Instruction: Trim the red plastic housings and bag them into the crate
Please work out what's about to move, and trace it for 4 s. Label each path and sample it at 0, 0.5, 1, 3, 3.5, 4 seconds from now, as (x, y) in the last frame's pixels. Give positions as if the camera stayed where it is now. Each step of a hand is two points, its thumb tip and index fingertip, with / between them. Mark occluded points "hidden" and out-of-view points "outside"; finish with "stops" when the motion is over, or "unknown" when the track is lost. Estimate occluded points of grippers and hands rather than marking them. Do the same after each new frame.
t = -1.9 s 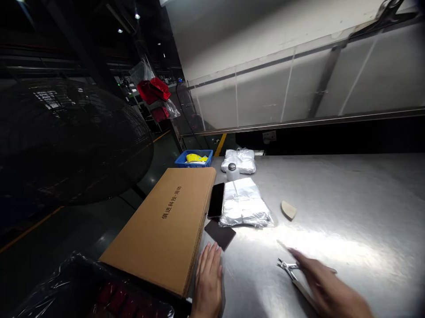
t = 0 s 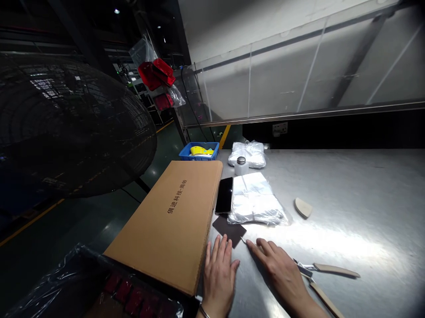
small trimming knife: (248, 245) (253, 238) (252, 230) hidden (367, 257) (369, 260)
right hand: (269, 254)/(248, 240) (266, 248)/(249, 237) (272, 248)/(249, 231) unknown

